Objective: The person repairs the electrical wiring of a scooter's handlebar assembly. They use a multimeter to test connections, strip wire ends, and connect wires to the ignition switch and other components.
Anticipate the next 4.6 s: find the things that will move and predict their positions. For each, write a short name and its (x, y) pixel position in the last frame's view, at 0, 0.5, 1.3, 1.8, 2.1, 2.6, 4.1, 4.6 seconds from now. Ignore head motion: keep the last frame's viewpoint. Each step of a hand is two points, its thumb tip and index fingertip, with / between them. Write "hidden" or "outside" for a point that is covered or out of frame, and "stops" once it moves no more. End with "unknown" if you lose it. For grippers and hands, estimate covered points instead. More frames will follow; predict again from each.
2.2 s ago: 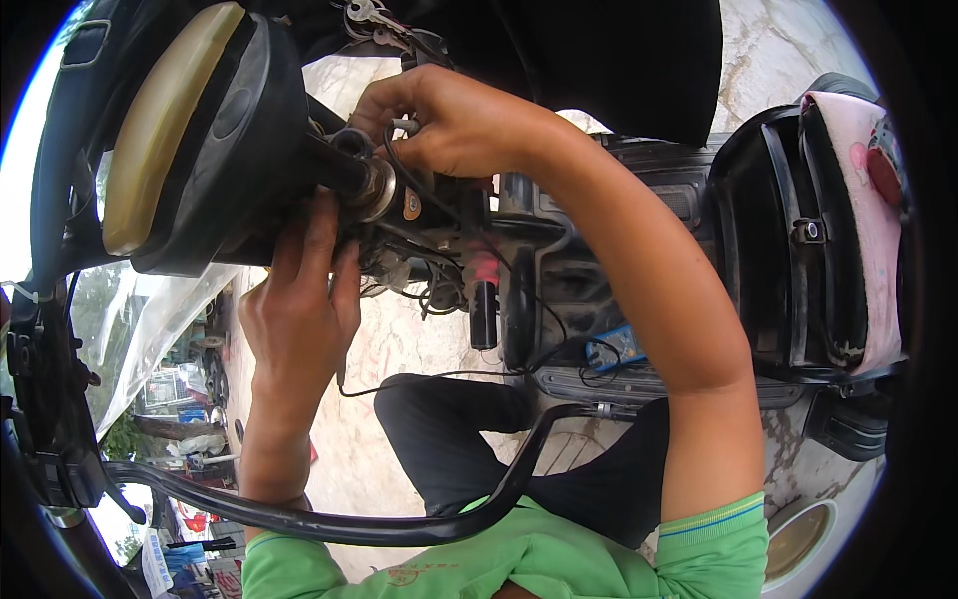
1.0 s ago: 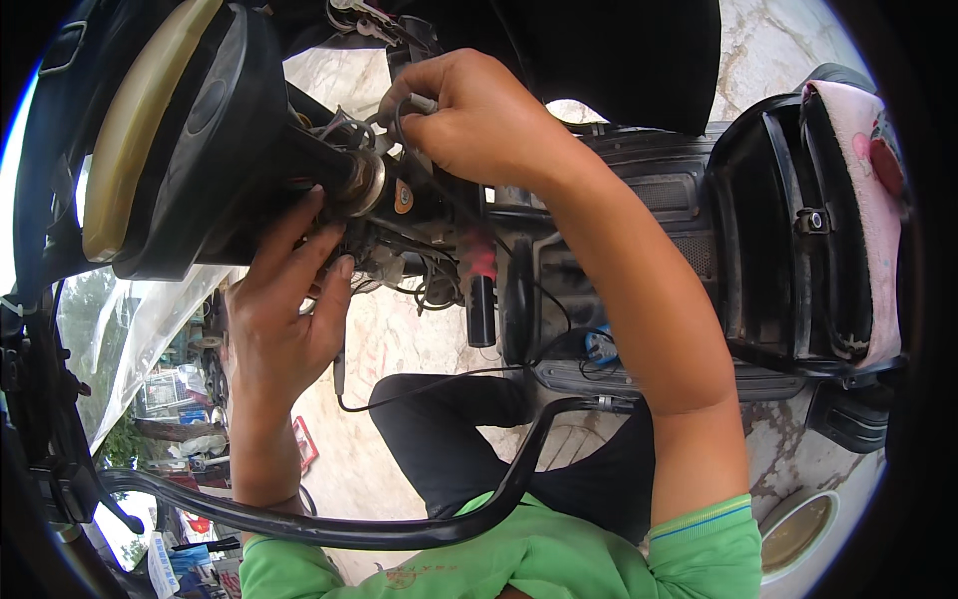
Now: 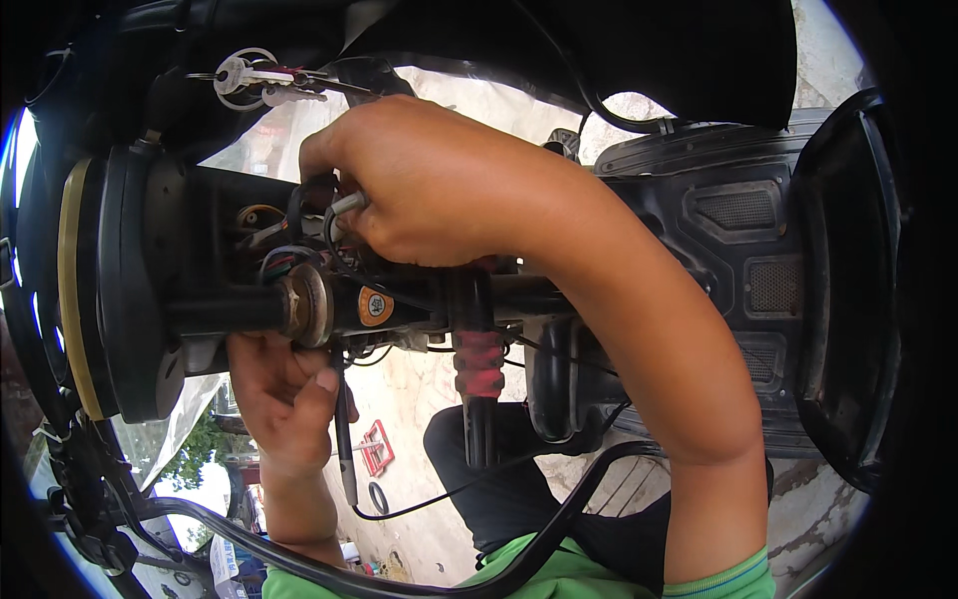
grey multimeter probe: (350, 202) (404, 183) (332, 175) (370, 187) (378, 197) (375, 180) (368, 169) (391, 161)
black multimeter probe: (343, 427) (348, 438) (355, 460) (360, 457) (361, 462) (363, 460) (360, 454) (356, 448)
black-sleeved wire harness with white connector: (299, 213) (353, 226) (299, 202) (329, 209) (337, 218) (329, 204) (309, 213) (317, 215)
left hand: (323, 372)/(272, 297) (340, 382)/(303, 304) (329, 368)/(271, 272) (327, 368)/(276, 280) (336, 367)/(279, 282) (337, 363)/(282, 278) (345, 358)/(301, 284) (357, 353)/(315, 279)
right hand: (357, 214)/(339, 188) (400, 207)/(384, 200) (347, 203)/(352, 179) (376, 210)/(363, 187) (406, 205)/(384, 199) (391, 199)/(378, 191) (350, 188)/(342, 179) (363, 186)/(349, 178)

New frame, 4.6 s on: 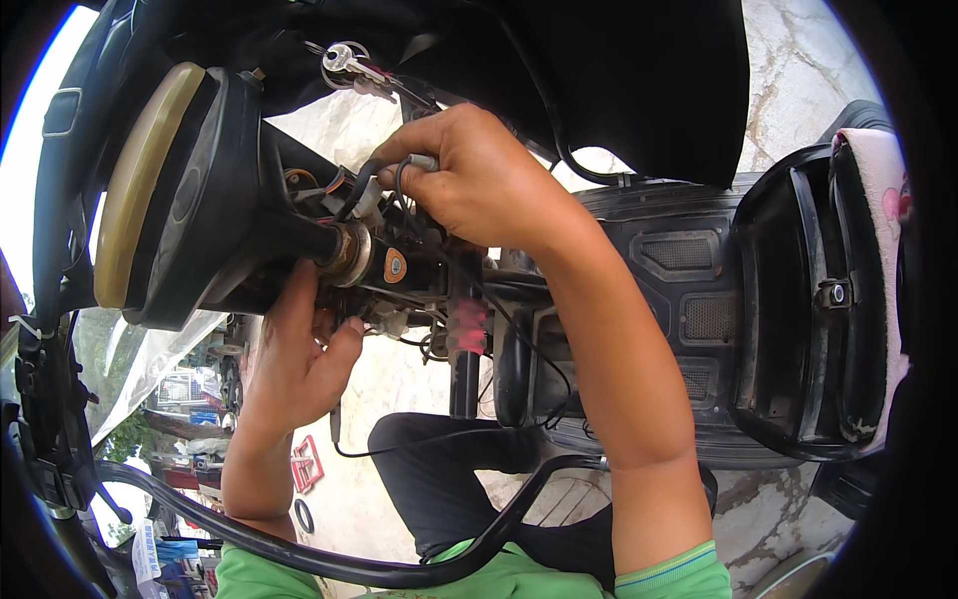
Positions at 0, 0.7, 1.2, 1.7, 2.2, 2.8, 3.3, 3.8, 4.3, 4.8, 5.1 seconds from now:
grey multimeter probe: (422, 162) (472, 136) (245, 480) hidden hidden (50, 488) (308, 322) (565, 193) (411, 163) (412, 166) (427, 175)
black multimeter probe: (335, 416) (342, 417) (353, 415) hidden hidden hidden (346, 399) (337, 417) (336, 404) (342, 411) (352, 417)
left hand: (350, 324)/(321, 253) (355, 323)/(335, 250) (383, 304)/(368, 234) (417, 271)/(412, 236) (412, 261)/(410, 224) (437, 272)/(436, 229) (371, 300)/(353, 222) (351, 319)/(324, 246) (343, 327)/(311, 236) (351, 314)/(318, 244) (365, 312)/(352, 285)
right hand: (397, 175)/(382, 168) (434, 146)/(425, 135) (176, 356)/(125, 338) unknown

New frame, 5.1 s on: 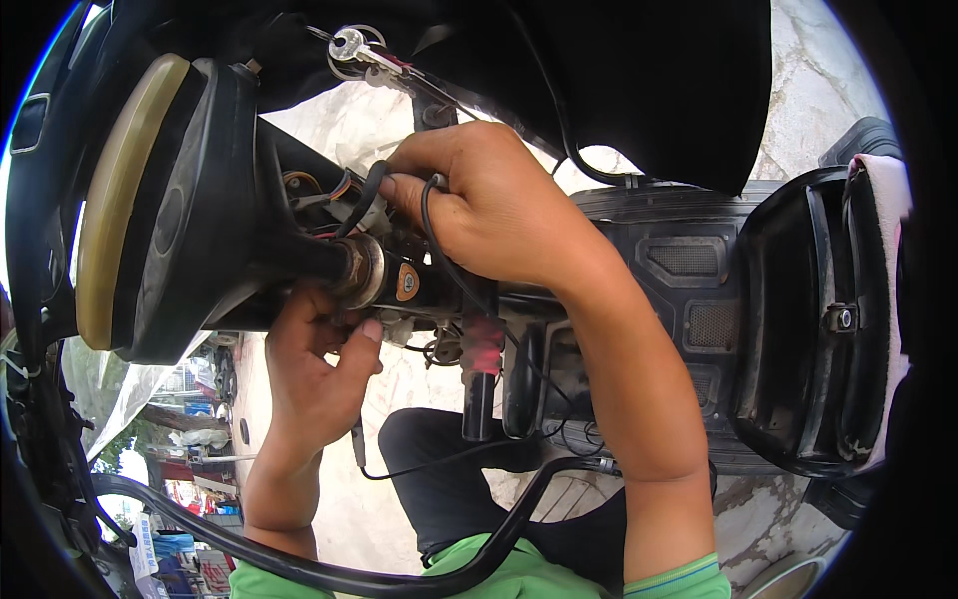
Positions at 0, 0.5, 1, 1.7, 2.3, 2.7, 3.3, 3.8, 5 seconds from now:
grey multimeter probe: (439, 181) (475, 175) (449, 175) (460, 168) (509, 153) (445, 177) (485, 103) (477, 104) hidden
black multimeter probe: (358, 434) (358, 439) (348, 397) stops
left hand: (369, 326)/(355, 296) (369, 324)/(354, 291) (361, 336)/(328, 283) (310, 336)/(323, 269) (355, 329)/(341, 278) (380, 336)/(354, 275) (390, 345)/(354, 270) (388, 353)/(353, 271) (276, 284)/(275, 245)
right hand: (401, 190)/(400, 193) (441, 153)/(432, 147) (426, 176)/(403, 150) (432, 181)/(411, 153) (498, 26)/(454, 53) (413, 94)/(416, 146) (470, 81)/(453, 91) (442, 128)/(438, 114) (369, 184)/(382, 164)

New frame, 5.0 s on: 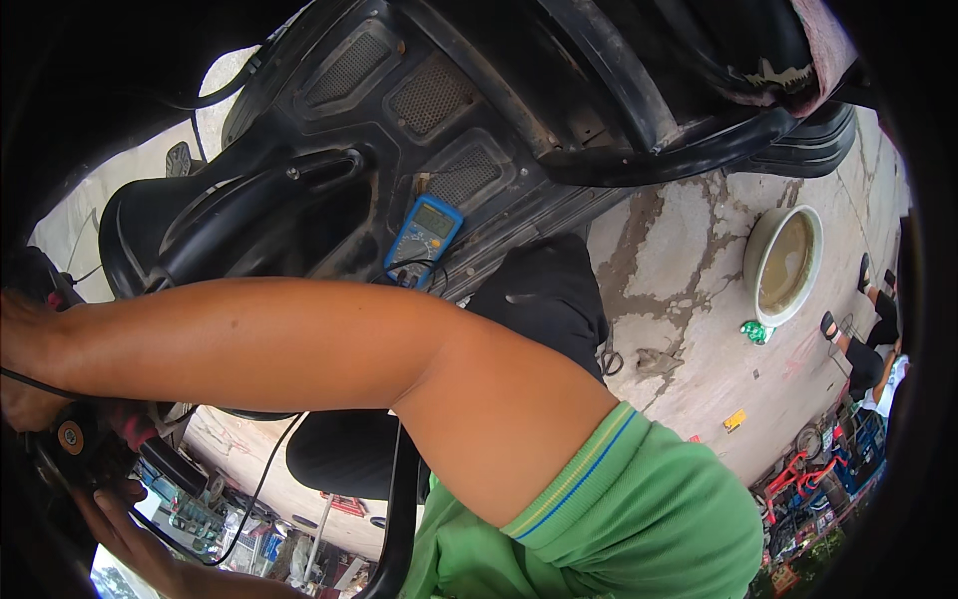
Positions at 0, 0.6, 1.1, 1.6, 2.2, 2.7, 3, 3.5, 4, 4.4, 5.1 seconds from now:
left hand: (92, 487)/(78, 457) (90, 490)/(81, 470) (111, 477)/(90, 449) (129, 477)/(84, 440) (110, 481)/(90, 451) (99, 490)/(79, 461) (99, 488)/(80, 457) (114, 478)/(91, 448) (128, 470)/(86, 439) stops
right hand: (28, 400)/(24, 371) (12, 396)/(11, 375) (14, 363)/(17, 346) (14, 363)/(19, 358) (17, 369)/(20, 354) (21, 383)/(17, 364) (22, 384)/(18, 363) (18, 359)/(19, 344) (8, 353)/(14, 353) (11, 358)/(17, 358) (12, 361)/(18, 359)

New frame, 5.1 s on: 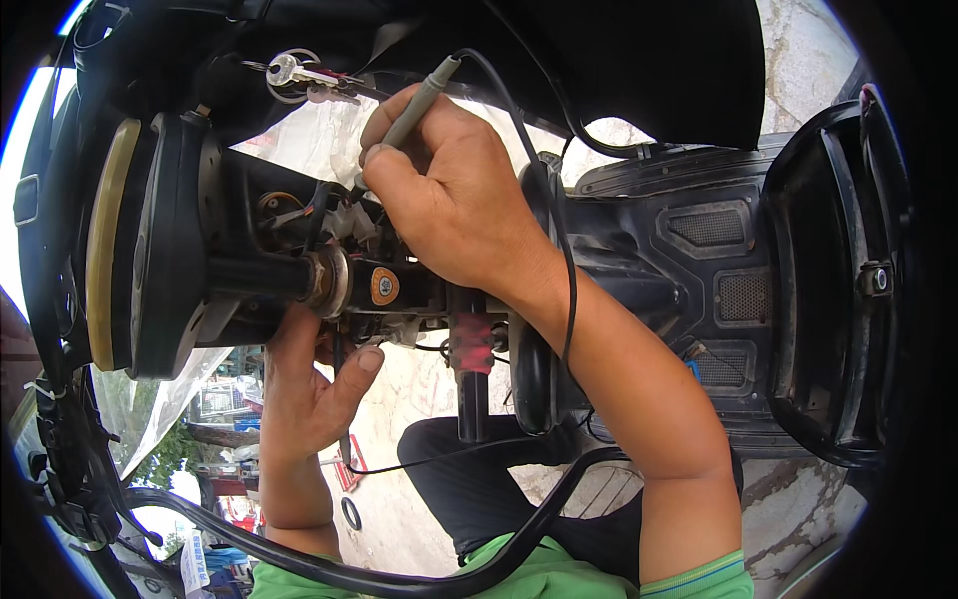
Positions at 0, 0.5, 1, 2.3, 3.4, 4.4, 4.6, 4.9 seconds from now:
grey multimeter probe: (409, 117) (325, 122) hidden hidden (382, 124) (414, 126) (438, 133) (463, 138)
black-sleeved wire harness with white connector: (329, 213) (329, 213) (329, 213) (329, 213) (329, 213) (378, 186) (390, 182) (405, 183)
left hand: (381, 346)/(344, 279) (315, 332)/(310, 288) (296, 313)/(291, 268) (299, 318)/(291, 264) (311, 330)/(296, 297) (465, 347)/(406, 294) (471, 332)/(403, 276) (464, 310)/(417, 252)
right hand: (382, 158)/(380, 161) (346, 171)/(355, 165) (319, 161)/(305, 118) (315, 198)/(319, 182) (349, 190)/(350, 169) (368, 197)/(376, 170) (384, 207)/(390, 180) (399, 201)/(402, 175)

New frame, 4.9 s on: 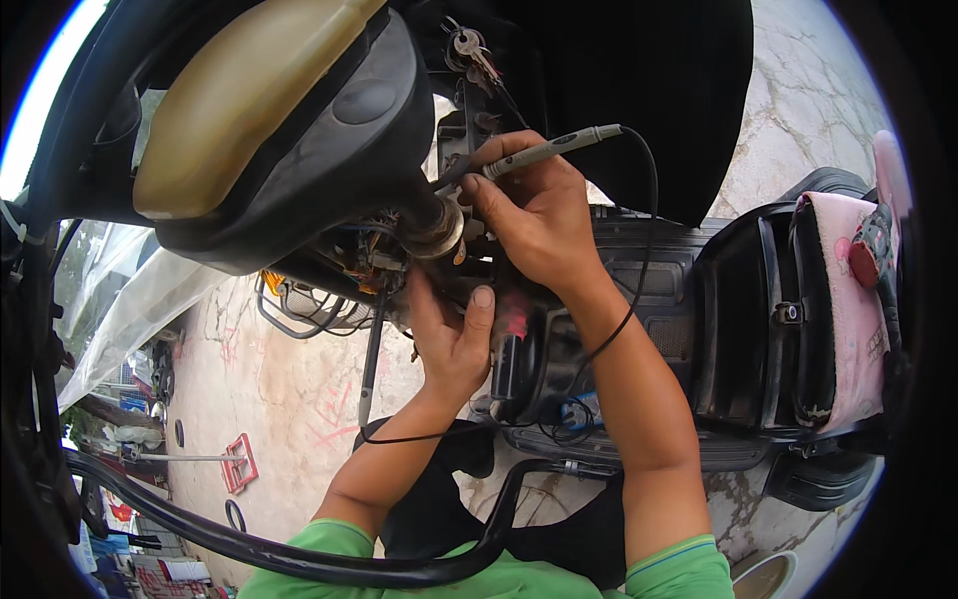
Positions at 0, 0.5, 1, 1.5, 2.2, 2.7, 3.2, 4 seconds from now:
grey multimeter probe: (539, 154) (542, 165) (546, 181) (570, 191) (556, 189) (547, 192) (547, 168) hidden
black-sleeved wire harness with white connector: (454, 174) (466, 177) (448, 187) (427, 178) (406, 182) (408, 182) (392, 164) hidden
left hand: (487, 288)/(441, 236) (487, 262)/(452, 227) (462, 273)/(433, 218) (459, 273)/(422, 211) (454, 276)/(425, 217) (455, 279)/(431, 220) (446, 271)/(417, 216) unknown
right hand: (469, 183)/(477, 165) (473, 195)/(483, 168) (472, 206)/(484, 188) (488, 204)/(487, 183) (487, 195)/(476, 184) (484, 198)/(470, 192) (479, 192)/(466, 184) (353, 182)/(362, 151)

